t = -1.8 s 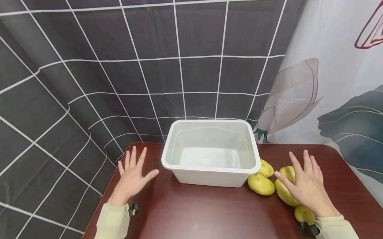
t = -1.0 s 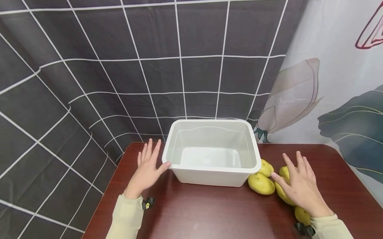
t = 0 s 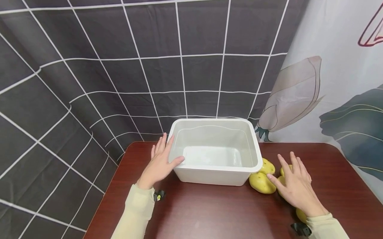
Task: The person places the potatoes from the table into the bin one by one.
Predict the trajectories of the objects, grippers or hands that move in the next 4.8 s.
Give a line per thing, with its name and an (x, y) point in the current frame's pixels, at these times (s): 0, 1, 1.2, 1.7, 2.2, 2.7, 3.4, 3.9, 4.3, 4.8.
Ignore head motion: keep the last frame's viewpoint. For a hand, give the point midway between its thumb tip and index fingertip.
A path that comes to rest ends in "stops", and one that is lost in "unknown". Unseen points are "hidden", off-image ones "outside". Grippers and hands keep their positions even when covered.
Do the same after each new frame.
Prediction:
right hand: (277, 165) (270, 170) (268, 172) (267, 175) (264, 177) (263, 179) stops

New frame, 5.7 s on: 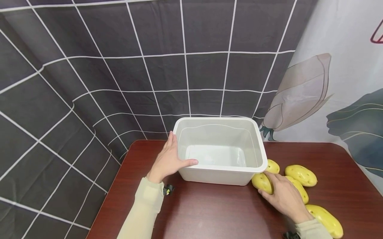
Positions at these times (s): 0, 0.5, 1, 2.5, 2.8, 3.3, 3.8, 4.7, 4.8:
yellow oval potato: (263, 183) (264, 183) (266, 182) (274, 179) (274, 177) (275, 176) (278, 175) (281, 173) (281, 173)
right hand: (265, 181) (266, 182) (268, 182) (276, 177) (276, 175) (277, 174) (281, 173) (283, 171) (283, 170)

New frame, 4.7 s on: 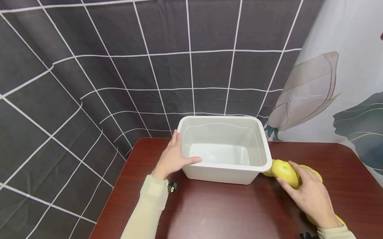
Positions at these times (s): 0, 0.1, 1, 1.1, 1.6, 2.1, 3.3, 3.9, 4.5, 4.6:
yellow oval potato: (285, 173) (285, 173) (289, 169) (290, 168) (290, 165) (290, 161) (283, 150) (279, 146) (275, 142) (273, 140)
right hand: (288, 170) (288, 170) (293, 166) (293, 165) (294, 162) (294, 158) (287, 148) (282, 144) (277, 139) (276, 138)

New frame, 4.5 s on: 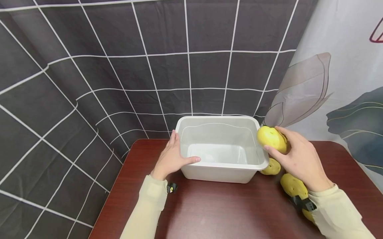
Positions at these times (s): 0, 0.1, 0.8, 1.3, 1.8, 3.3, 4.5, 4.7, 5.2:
yellow oval potato: (272, 140) (271, 139) (261, 139) (254, 141) (249, 144) (240, 151) (238, 163) stops
right hand: (274, 138) (273, 136) (262, 137) (256, 139) (251, 142) (241, 150) (243, 151) (246, 148) (254, 146)

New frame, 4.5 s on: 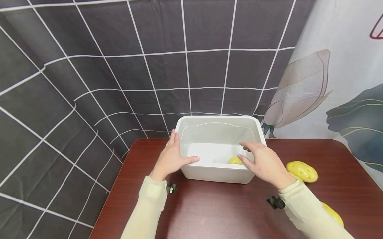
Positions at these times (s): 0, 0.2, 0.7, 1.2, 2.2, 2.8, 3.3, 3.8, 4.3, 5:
right hand: (242, 150) (245, 148) (253, 145) (258, 146) (274, 153) (285, 160) (297, 172) (310, 182) (318, 192) (327, 199)

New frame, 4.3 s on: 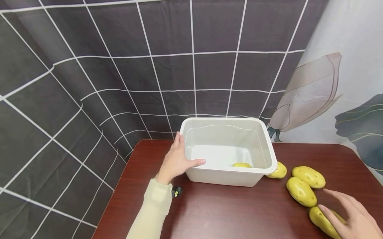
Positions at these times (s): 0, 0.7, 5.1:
long yellow potato: (327, 222) (327, 222) (320, 207)
right hand: (327, 199) (336, 206) (322, 200)

